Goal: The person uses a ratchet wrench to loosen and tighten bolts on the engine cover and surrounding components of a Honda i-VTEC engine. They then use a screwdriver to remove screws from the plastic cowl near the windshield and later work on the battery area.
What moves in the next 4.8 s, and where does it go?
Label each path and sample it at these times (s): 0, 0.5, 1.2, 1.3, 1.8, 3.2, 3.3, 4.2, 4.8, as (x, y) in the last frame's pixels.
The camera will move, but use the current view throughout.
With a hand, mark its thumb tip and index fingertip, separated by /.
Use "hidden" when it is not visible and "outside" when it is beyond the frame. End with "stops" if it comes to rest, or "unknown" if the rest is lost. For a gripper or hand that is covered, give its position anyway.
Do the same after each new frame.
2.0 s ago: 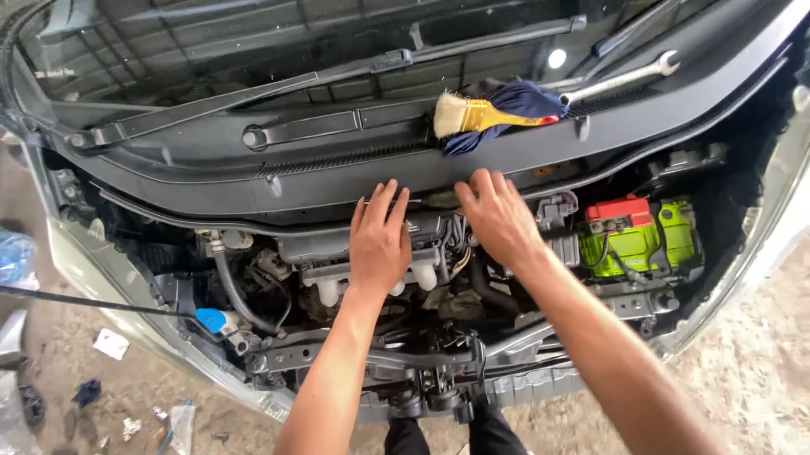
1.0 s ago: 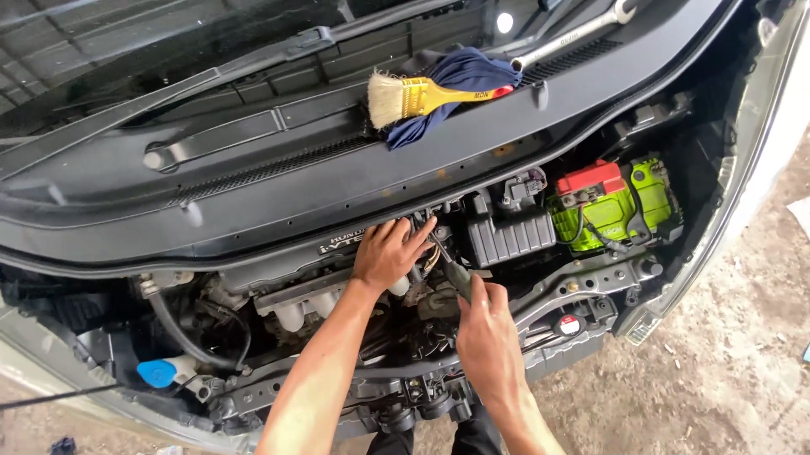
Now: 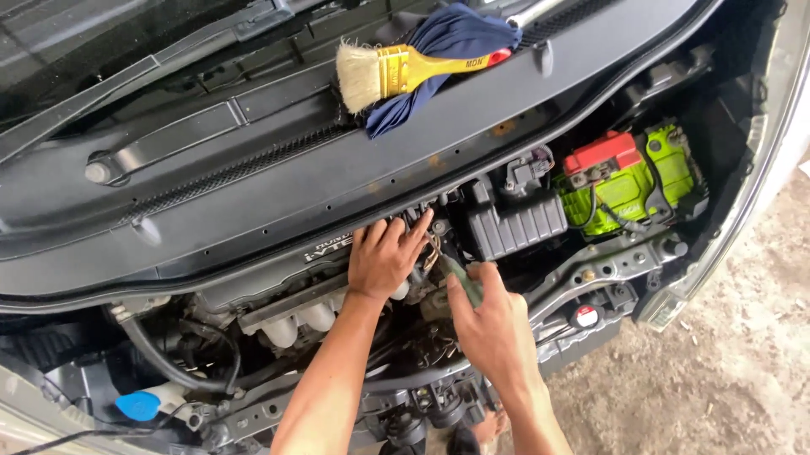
green-handled screwdriver: (454, 272) (445, 266) (442, 262) (441, 258) (436, 267) (443, 263) (441, 261) (442, 257) (437, 254)
right hand: (452, 278)/(463, 280) (437, 296)/(459, 266) (446, 274)/(451, 259) (450, 264)/(453, 253) (437, 294)/(443, 255) (441, 278)/(458, 256) (447, 269)/(458, 261) (449, 270)/(455, 263) (444, 267)/(448, 269)

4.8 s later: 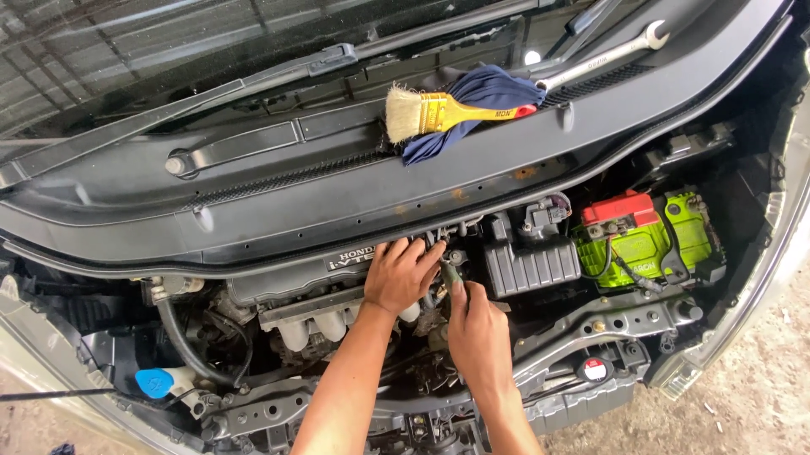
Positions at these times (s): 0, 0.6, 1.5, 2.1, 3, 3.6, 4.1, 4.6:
right hand: (456, 288)/(459, 292) (456, 307)/(461, 272) (442, 301)/(471, 263) (439, 303)/(468, 260) (456, 292)/(472, 270) (458, 284)/(465, 282) (456, 299)/(469, 272) (461, 289)/(472, 282)

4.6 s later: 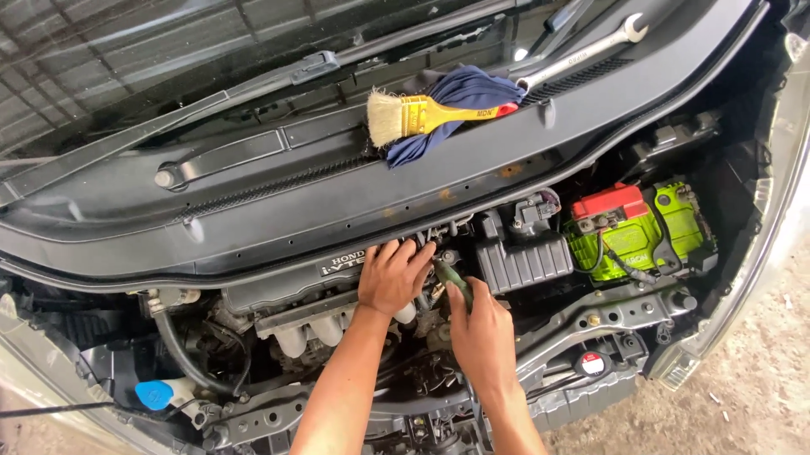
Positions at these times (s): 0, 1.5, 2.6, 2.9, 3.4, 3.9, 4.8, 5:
green-handled screwdriver: (447, 276) (444, 277) (462, 280) (464, 272) (460, 270) (455, 277) stops
left hand: (431, 260)/(432, 245) (430, 260)/(434, 244) (446, 251)/(442, 234) stops
right hand: (451, 289)/(463, 282) (442, 288)/(455, 282) (452, 296)/(466, 289) (462, 284)/(473, 277) (470, 280)/(474, 282) (441, 306)/(478, 272) (459, 281)/(471, 282) (451, 289)/(466, 279)

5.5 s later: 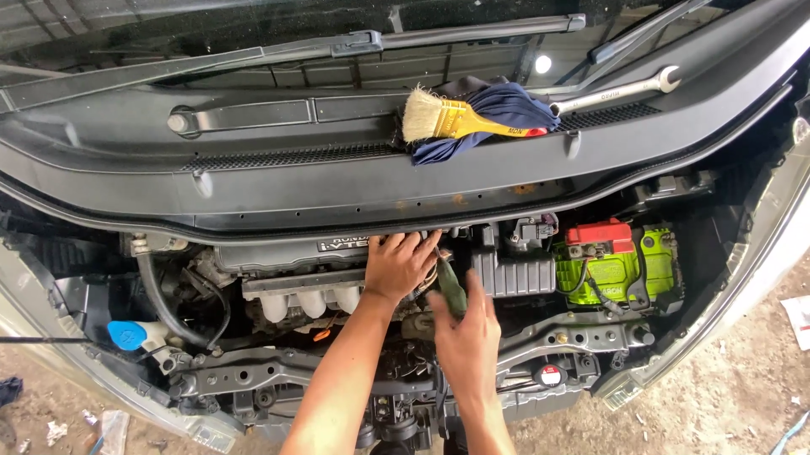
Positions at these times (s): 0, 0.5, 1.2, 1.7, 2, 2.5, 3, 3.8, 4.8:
green-handled screwdriver: (448, 279) (448, 277) (447, 274) (449, 279) (449, 281) (448, 283) (490, 288) (473, 270) (470, 271)
left hand: (439, 251)/(439, 231) (437, 249)/(441, 229) (439, 250)/(441, 230) (437, 249)/(440, 230) (438, 251)/(441, 232) (450, 263)/(445, 228) (450, 259)/(458, 233) (457, 246)/(468, 225) (461, 246)/(470, 221)
right hand: (432, 294)/(473, 272) (442, 294)/(454, 287) (447, 285)/(446, 301) (436, 295)/(476, 266) (432, 303)/(475, 269) (444, 301)/(454, 276) (496, 314)/(498, 288) (478, 281)/(474, 283) (463, 290)/(480, 292)

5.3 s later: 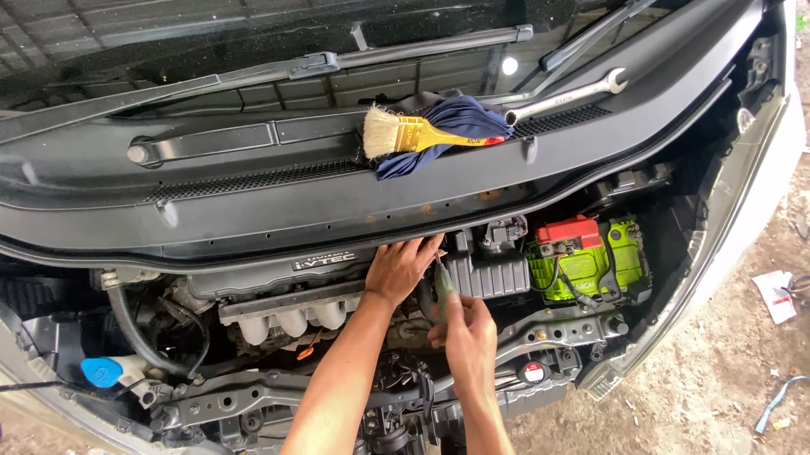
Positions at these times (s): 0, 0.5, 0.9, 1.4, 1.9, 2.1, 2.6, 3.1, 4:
green-handled screwdriver: (443, 282) (443, 284) (443, 281) (462, 308) (479, 288) (483, 284) (482, 283) (486, 282) (483, 325)
left hand: (440, 255)/(442, 231) (439, 257)/(443, 232) (439, 256)/(443, 233) (426, 262)/(460, 248) (478, 258)/(466, 237) (480, 255)/(464, 235) (477, 252)/(462, 234) (476, 252)/(462, 234) (456, 296)/(457, 270)
right hand: (453, 293)/(445, 299) (432, 303)/(451, 298) (447, 298)/(450, 298) (462, 330)/(476, 309) (473, 307)/(488, 288) (472, 297)/(489, 290) (490, 291)/(495, 295) (480, 294)/(494, 294) (491, 339)/(497, 323)

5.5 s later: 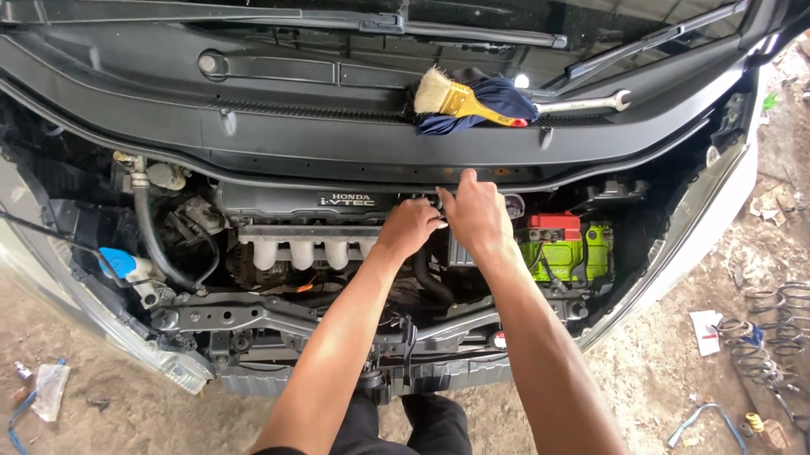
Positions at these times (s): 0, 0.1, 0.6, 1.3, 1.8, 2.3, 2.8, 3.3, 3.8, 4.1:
right hand: (445, 196)/(467, 189) (434, 197)/(454, 190) (437, 190)/(451, 188) (438, 194)/(462, 186) (434, 182)/(465, 173) (442, 199)/(453, 182) (436, 205)/(442, 184) (429, 217)/(435, 188) (444, 212)/(449, 190) (443, 209)/(459, 188)

